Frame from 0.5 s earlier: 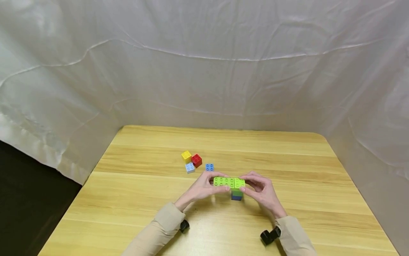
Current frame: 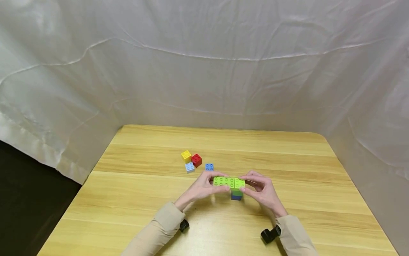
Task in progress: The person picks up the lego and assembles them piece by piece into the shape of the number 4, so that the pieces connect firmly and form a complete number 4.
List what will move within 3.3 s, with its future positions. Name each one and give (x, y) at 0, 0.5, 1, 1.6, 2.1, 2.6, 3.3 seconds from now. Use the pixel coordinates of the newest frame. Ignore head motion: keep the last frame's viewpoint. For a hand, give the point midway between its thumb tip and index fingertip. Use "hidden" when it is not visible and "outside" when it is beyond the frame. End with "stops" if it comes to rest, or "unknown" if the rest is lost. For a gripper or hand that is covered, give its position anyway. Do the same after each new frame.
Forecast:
left hand: (230, 184) (230, 184) (230, 185) (230, 184) (230, 185) (229, 185) (208, 182)

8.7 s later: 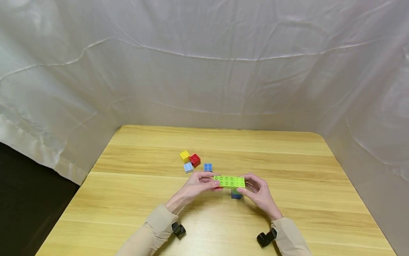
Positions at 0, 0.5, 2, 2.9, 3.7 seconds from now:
left hand: (221, 180) (221, 180) (220, 180) (193, 171) (195, 159)

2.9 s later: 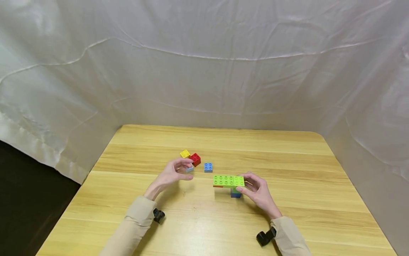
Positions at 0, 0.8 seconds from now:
left hand: (194, 170) (195, 159)

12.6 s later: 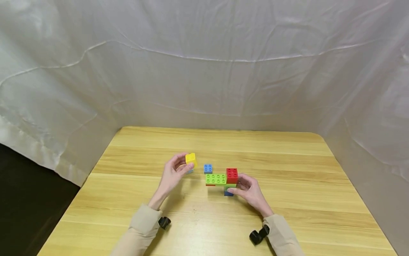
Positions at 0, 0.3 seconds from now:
yellow brick: (190, 159) (200, 166)
left hand: (192, 160) (201, 166)

